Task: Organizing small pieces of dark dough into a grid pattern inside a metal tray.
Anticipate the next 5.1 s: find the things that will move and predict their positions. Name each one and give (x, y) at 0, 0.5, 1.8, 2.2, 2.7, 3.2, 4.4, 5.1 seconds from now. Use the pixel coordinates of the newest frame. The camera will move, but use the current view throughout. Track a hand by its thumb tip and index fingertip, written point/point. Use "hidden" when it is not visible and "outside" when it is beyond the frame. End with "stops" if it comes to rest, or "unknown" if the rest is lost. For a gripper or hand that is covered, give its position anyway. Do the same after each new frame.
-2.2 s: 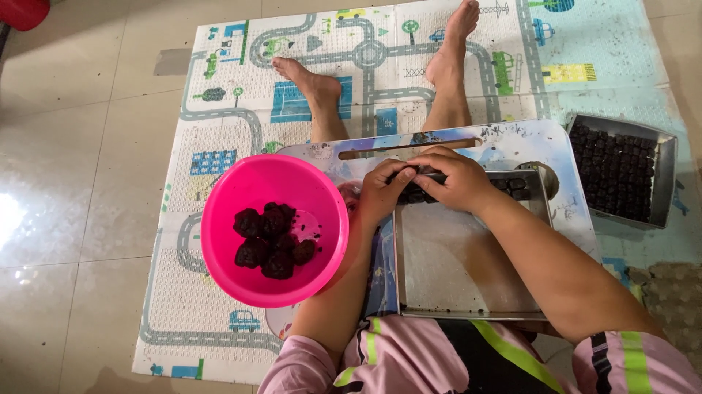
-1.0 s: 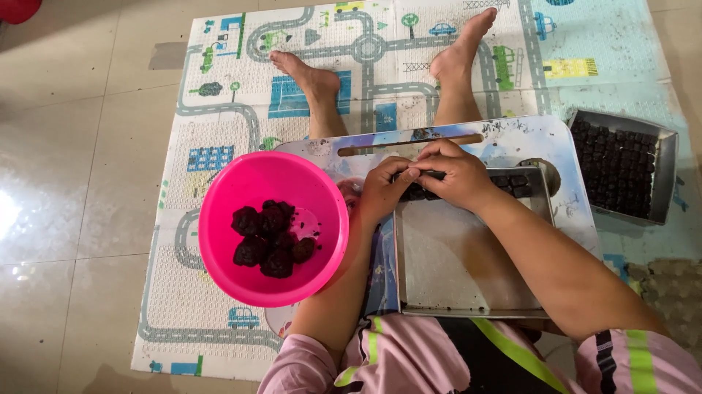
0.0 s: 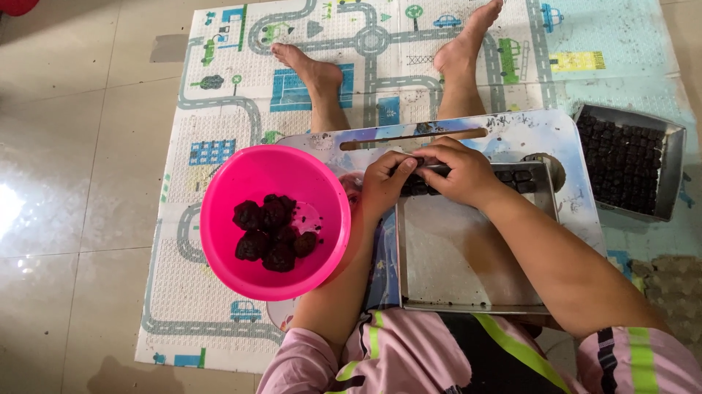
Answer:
small dark dough piece: (432, 167) (427, 168) (420, 158) (420, 159) (417, 156) (416, 157) (425, 169) (429, 169)

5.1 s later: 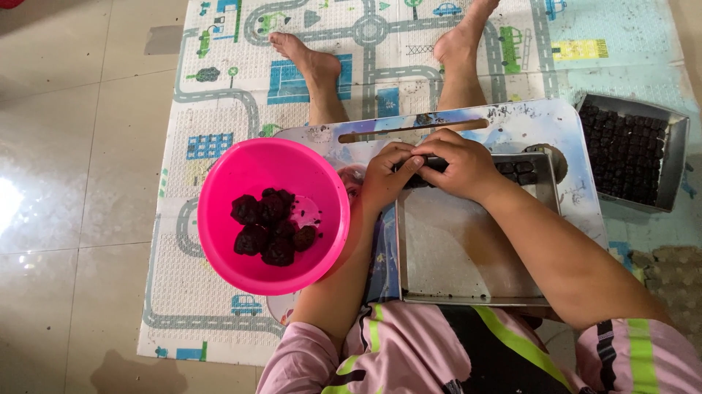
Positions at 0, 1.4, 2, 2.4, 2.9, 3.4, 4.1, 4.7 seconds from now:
small dark dough piece: (430, 162) (420, 149) (417, 150) (419, 152) stops
right hand: (416, 167)/(416, 153) (425, 152)/(424, 141) (426, 155)/(423, 145) (427, 153)/(423, 146) (427, 157)/(420, 147) (425, 159)/(417, 151) (421, 162)/(414, 151) (419, 161)/(415, 149)

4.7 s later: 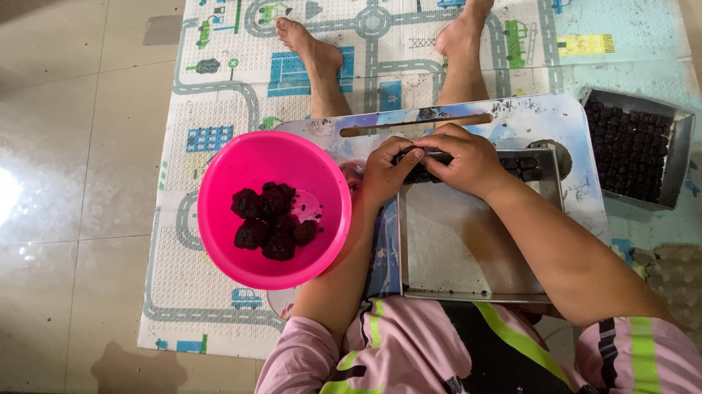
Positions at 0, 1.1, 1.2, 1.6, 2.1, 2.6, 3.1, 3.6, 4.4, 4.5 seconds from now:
left hand: (418, 150)/(419, 152) (417, 149)/(418, 148) (416, 148)/(417, 144) (414, 147)/(415, 146) (415, 149)/(417, 149) (414, 147)/(416, 148) (416, 149)/(417, 149) (416, 149)/(416, 150) (403, 140)/(415, 141) (400, 137)/(414, 137)

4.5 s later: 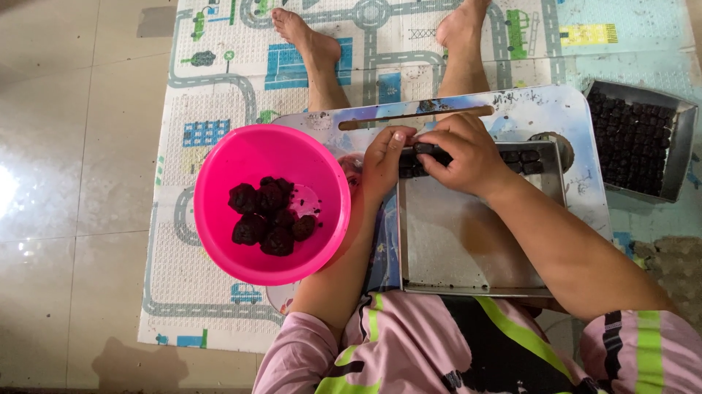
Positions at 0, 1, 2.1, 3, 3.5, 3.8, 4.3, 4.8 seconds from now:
small dark dough piece: (424, 148) (408, 185) stops
right hand: (419, 155)/(417, 138) (410, 194)/(413, 183) (406, 188)/(410, 178) (306, 218)/(305, 210) (302, 220)/(310, 224) (301, 220)/(303, 221) (313, 230)/(307, 227) (309, 223)/(307, 225)

